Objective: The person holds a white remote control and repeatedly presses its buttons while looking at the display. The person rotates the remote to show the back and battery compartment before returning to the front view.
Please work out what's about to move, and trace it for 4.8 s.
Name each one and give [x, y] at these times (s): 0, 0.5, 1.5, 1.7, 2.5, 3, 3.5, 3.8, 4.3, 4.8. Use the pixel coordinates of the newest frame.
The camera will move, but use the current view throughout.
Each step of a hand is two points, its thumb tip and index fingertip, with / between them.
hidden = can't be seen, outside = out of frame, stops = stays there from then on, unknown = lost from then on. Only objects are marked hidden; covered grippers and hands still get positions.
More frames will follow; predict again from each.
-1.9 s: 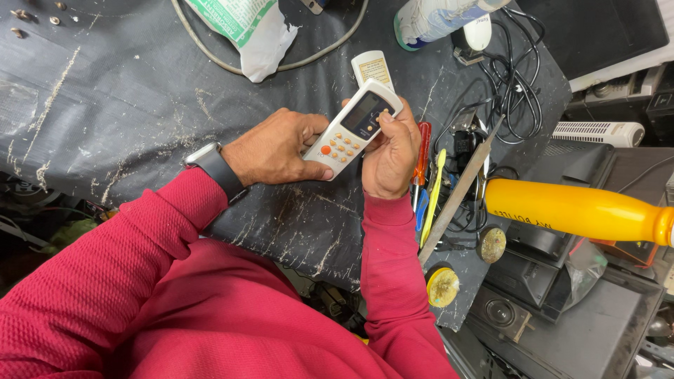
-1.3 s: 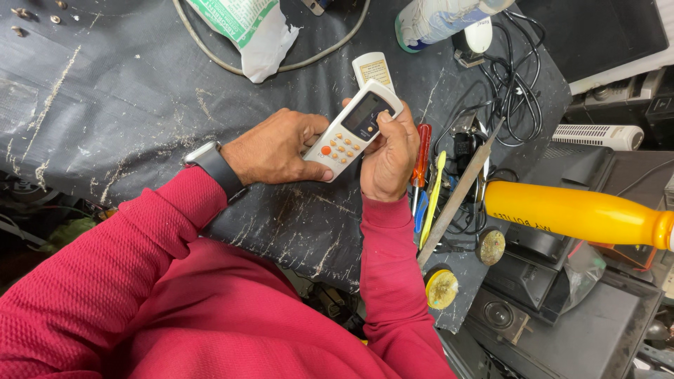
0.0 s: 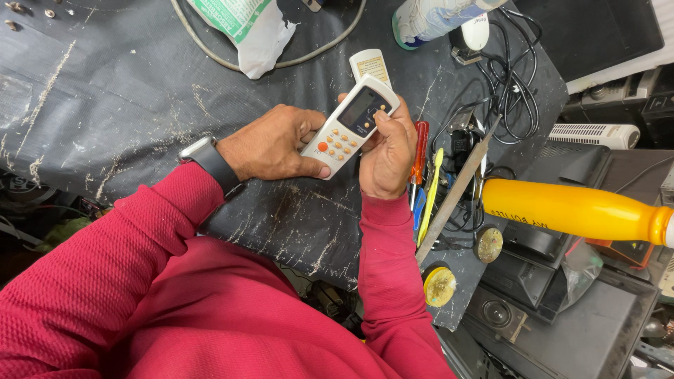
white remote control with display and orange buttons: [350, 126] [349, 127] [348, 117] [348, 114] [347, 117] [343, 110] [343, 114] [343, 110] [342, 107] [353, 84]
left hand: [326, 175]/[332, 144] [325, 174]/[332, 141] [330, 169]/[338, 138] [331, 166]/[337, 135] [330, 166]/[336, 129] [331, 163]/[335, 129] [330, 164]/[332, 130] [331, 164]/[332, 130] [327, 157]/[326, 124] [348, 145]/[356, 107]
right hand: [383, 114]/[371, 87] [386, 115]/[373, 87] [347, 131]/[359, 82] [338, 132]/[350, 85] [337, 129]/[353, 91] [329, 138]/[342, 88] [329, 123]/[344, 92] [328, 135]/[340, 88] [326, 129]/[344, 84] [362, 110]/[357, 60]

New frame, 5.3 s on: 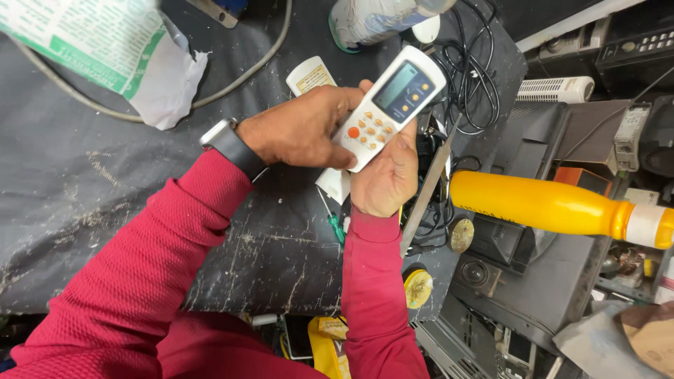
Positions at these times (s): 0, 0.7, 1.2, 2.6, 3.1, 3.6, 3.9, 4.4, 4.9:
white remote control with display and orange buttons: [386, 111] [419, 134] [423, 133] [416, 140] [416, 138] [416, 136] [416, 135] [418, 136] [420, 120]
left hand: [354, 167]/[379, 126] [374, 168]/[396, 143] [375, 168]/[390, 146] [376, 173]/[388, 153] [377, 176]/[387, 155] [377, 175]/[386, 156] [377, 176]/[387, 154] [377, 174]/[387, 154] [389, 167]/[408, 142]
right hand: [400, 139]/[399, 85] [437, 149]/[438, 106] [447, 145]/[439, 112] [441, 140]/[429, 115] [438, 140]/[431, 111] [432, 141]/[430, 109] [431, 139]/[431, 109] [441, 142]/[433, 110] [391, 146]/[419, 100]

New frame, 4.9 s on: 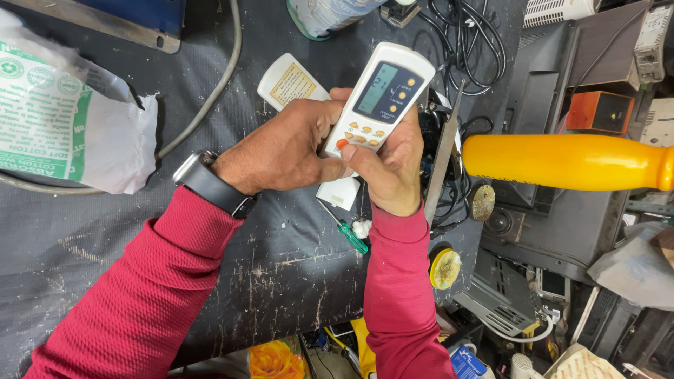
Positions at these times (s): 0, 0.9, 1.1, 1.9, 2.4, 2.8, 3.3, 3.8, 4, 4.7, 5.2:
right hand: [351, 149]/[369, 83] [352, 140]/[374, 90] [349, 140]/[370, 83] [355, 133]/[371, 89] [355, 133]/[369, 92] [357, 136]/[372, 90] [356, 132]/[372, 91] [355, 145]/[373, 84] stops

